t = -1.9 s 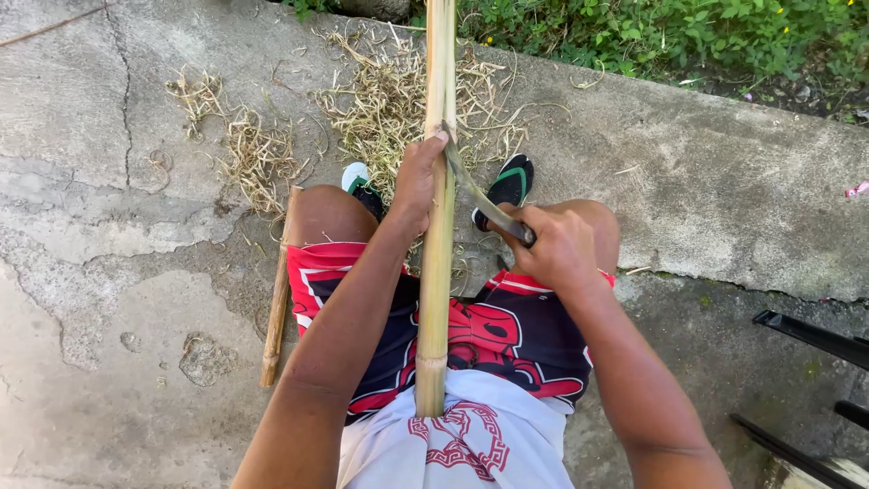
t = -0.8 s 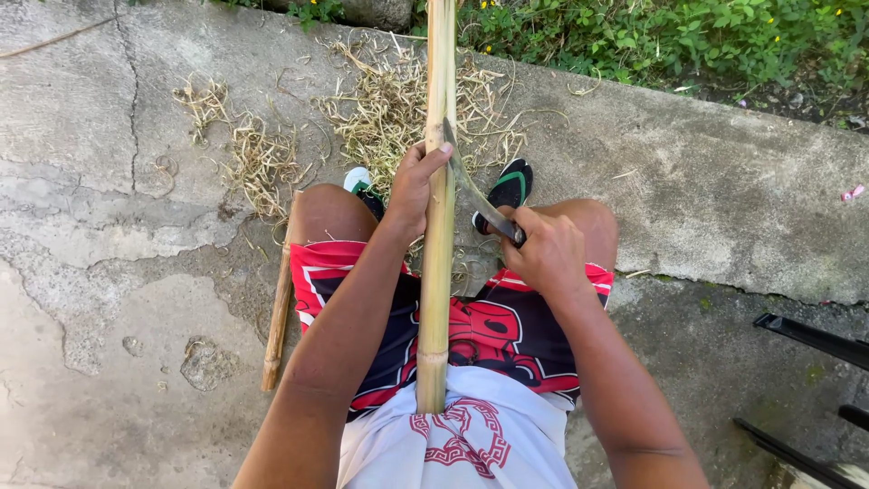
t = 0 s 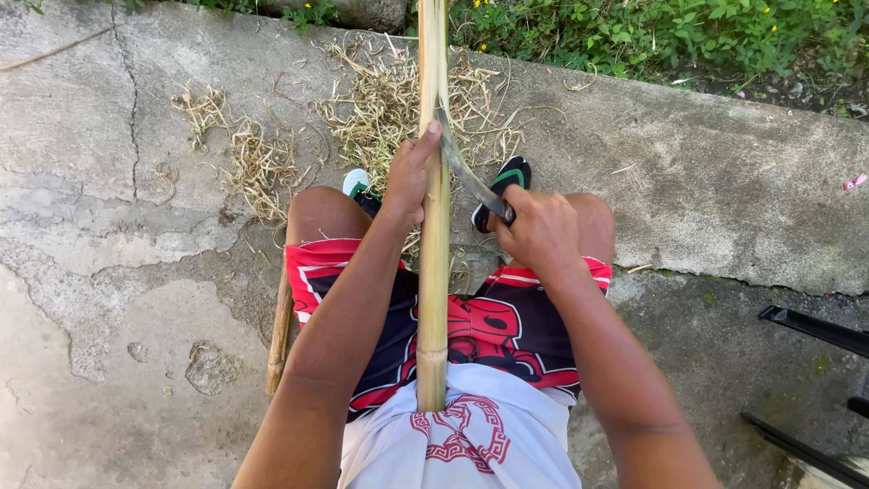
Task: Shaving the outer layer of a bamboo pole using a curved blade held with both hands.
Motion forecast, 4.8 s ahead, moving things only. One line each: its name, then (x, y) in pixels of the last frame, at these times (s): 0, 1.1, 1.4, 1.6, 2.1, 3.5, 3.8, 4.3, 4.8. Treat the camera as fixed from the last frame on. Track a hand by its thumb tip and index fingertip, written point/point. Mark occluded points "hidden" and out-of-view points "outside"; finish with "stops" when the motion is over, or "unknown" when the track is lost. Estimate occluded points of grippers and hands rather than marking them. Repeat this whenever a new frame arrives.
long green bamboo pole: (434, 204) (433, 191) (434, 186) (426, 186) (431, 184) (434, 191) stops
curved blade with dark handle: (470, 179) (525, 125) (531, 129) (527, 138) (527, 140) (480, 113) (458, 116) (453, 119) (451, 155)
left hand: (436, 127)/(435, 149) (462, 119)/(426, 79) (438, 69)/(417, 77) (455, 80)/(428, 48) outside (457, 215)/(451, 186) (425, 169)/(398, 133) (409, 107)/(408, 109) (409, 145)/(403, 151)
right hand: (498, 213)/(513, 213) (511, 147)/(523, 160) (518, 158)/(527, 172) (511, 151)/(520, 164) (507, 149)/(516, 162) (500, 146)/(491, 160) (473, 130)/(476, 153) (467, 132)/(484, 150) (467, 168)/(482, 187)

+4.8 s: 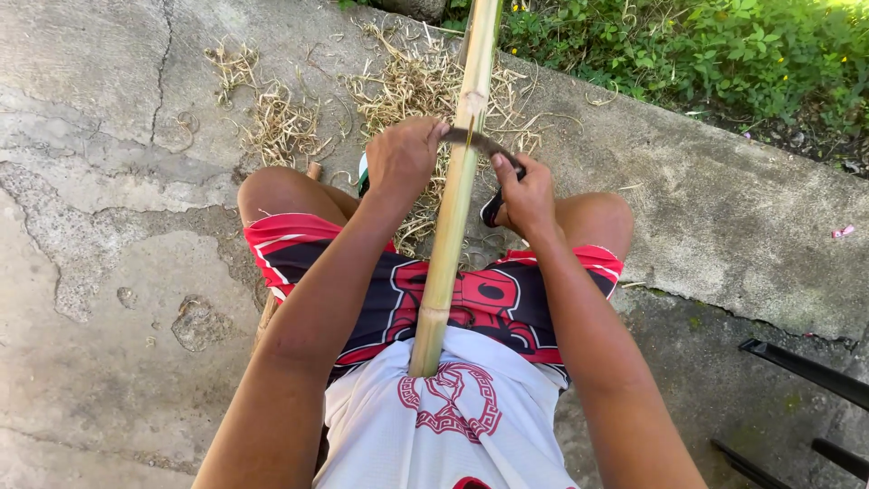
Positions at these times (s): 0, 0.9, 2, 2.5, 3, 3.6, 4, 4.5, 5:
curved blade with dark handle: (482, 143) (466, 174) (480, 127) (480, 133) (477, 165) (489, 114) (481, 156) (479, 172) (494, 89)
left hand: (445, 125)/(437, 132) (446, 135)/(426, 129) (468, 80)/(463, 102) (471, 92)/(469, 114) (463, 121)/(462, 140) (482, 70)/(475, 90) (460, 108)/(458, 133) (457, 120)/(457, 140) (470, 27)/(463, 54)
right hand: (495, 158)/(506, 181) (494, 201)/(498, 178) (502, 162)/(496, 153) (503, 160)/(499, 154) (497, 188)/(494, 177) (507, 140)/(504, 131) (504, 182)/(502, 167) (503, 192)/(500, 180) (518, 120)/(516, 112)

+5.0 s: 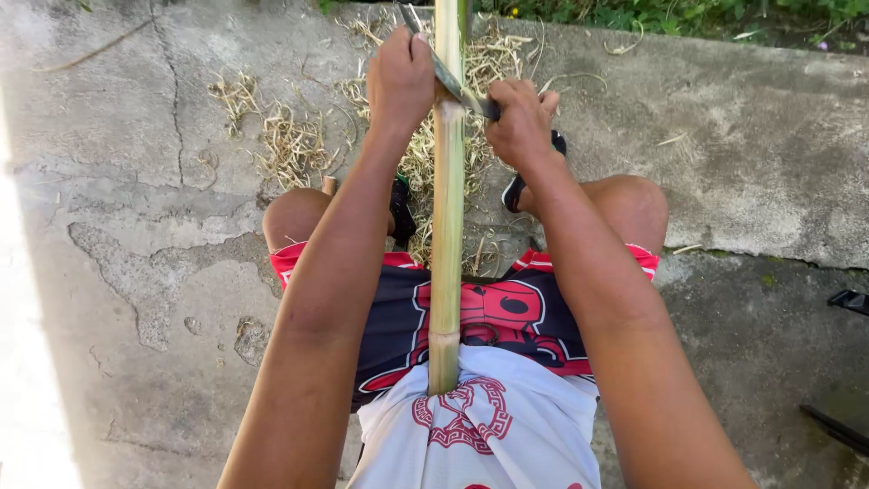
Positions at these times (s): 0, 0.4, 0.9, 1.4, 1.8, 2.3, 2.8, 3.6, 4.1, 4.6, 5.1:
long green bamboo pole: (448, 192) (448, 192) (448, 192) (448, 192) (457, 194) (452, 205) (450, 187) (463, 181) stops
curved blade with dark handle: (459, 91) (461, 186) (458, 144) (468, 112) (475, 118) (502, 140) (530, 166) (473, 175) (460, 205) (454, 110) (467, 183)
left hand: (415, 34)/(415, 64) (419, 151)/(425, 170) (417, 105)/(424, 128) (427, 74)/(429, 94) (478, 187)/(436, 148) (471, 211)/(465, 179) (462, 185)/(467, 177) (413, 161)/(394, 133) (412, 172)/(424, 191) (395, 69)/(412, 95) (419, 157)/(432, 175)
right hand: (496, 114)/(491, 107) (502, 196)/(493, 184) (502, 155)/(495, 151) (501, 142)/(499, 138) (503, 167)/(503, 155) (509, 173)/(509, 164) (526, 193)/(531, 190) (500, 207)/(508, 195) (496, 190)/(507, 197) (508, 102)/(509, 102) (498, 190)/(516, 175)

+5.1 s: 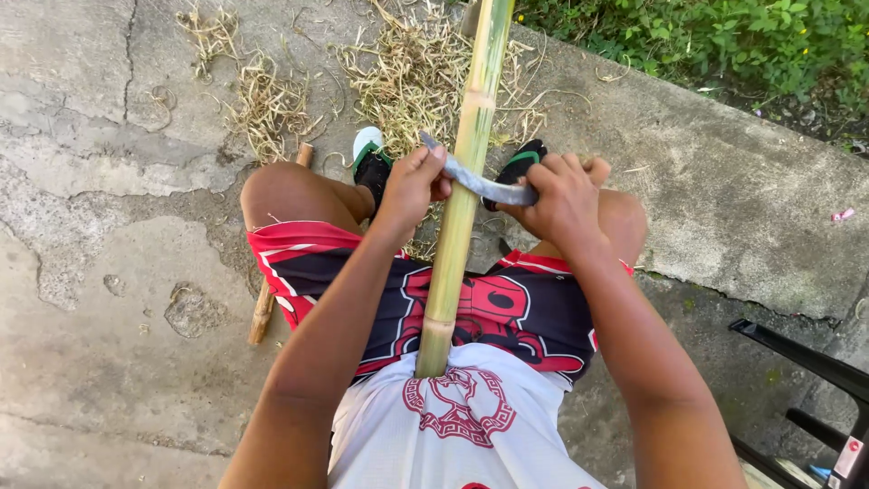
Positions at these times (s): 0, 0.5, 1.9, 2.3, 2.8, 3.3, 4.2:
curved blade with dark handle: (482, 186) (480, 154) (493, 53) outside (491, 32) (492, 83) outside
left hand: (437, 150)/(446, 171) (429, 113)/(437, 137) outside/(453, 27) outside outside/(450, 15) (433, 51)/(450, 73) outside
right hand: (510, 198)/(532, 188) (531, 160)/(531, 151) (542, 50)/(546, 58) outside (545, 20)/(547, 27) (547, 74)/(550, 76) unknown

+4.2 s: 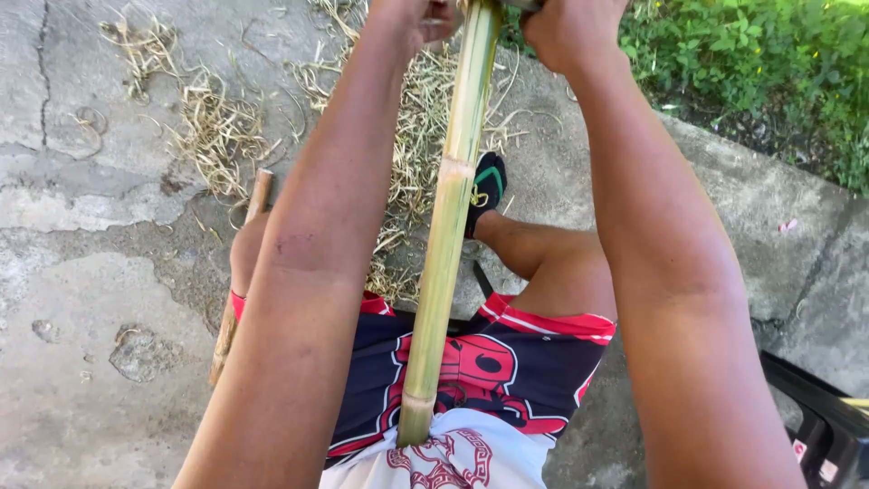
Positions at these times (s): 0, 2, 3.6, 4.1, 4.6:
curved blade with dark handle: (508, 3) (509, 22) (520, 66) (527, 74) (532, 48)

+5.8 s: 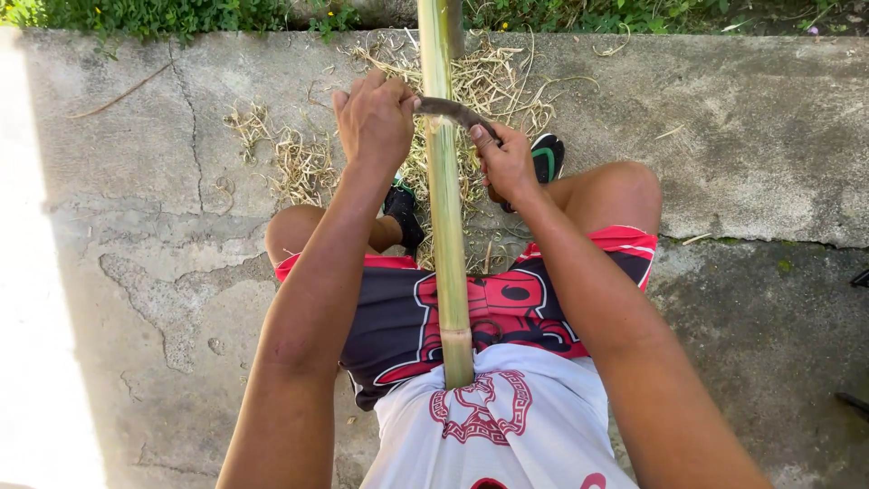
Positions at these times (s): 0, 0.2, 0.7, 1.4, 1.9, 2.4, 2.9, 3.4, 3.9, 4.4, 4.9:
curved blade with dark handle: (459, 113) (459, 148) (460, 123) (460, 206) (450, 146) (446, 86) outside (444, 2) (451, 127) (435, 47) (444, 101)
left hand: (416, 99)/(408, 106) (417, 140)/(410, 150) (408, 124)/(406, 132) (415, 220)/(409, 222) (403, 145)/(395, 152) (398, 88)/(395, 95) outside (402, 3)/(392, 11) (404, 124)/(398, 138) (392, 51)/(386, 58) (402, 115)/(396, 123)
right hand: (474, 130)/(476, 151) (479, 165)/(481, 184) (479, 139)/(487, 158) (480, 218)/(491, 232) (470, 157)/(480, 167) (468, 100)/(478, 122) outside/(472, 13) (466, 16)/(473, 40) (469, 128)/(485, 151) (450, 55)/(470, 71) (461, 113)/(482, 122)

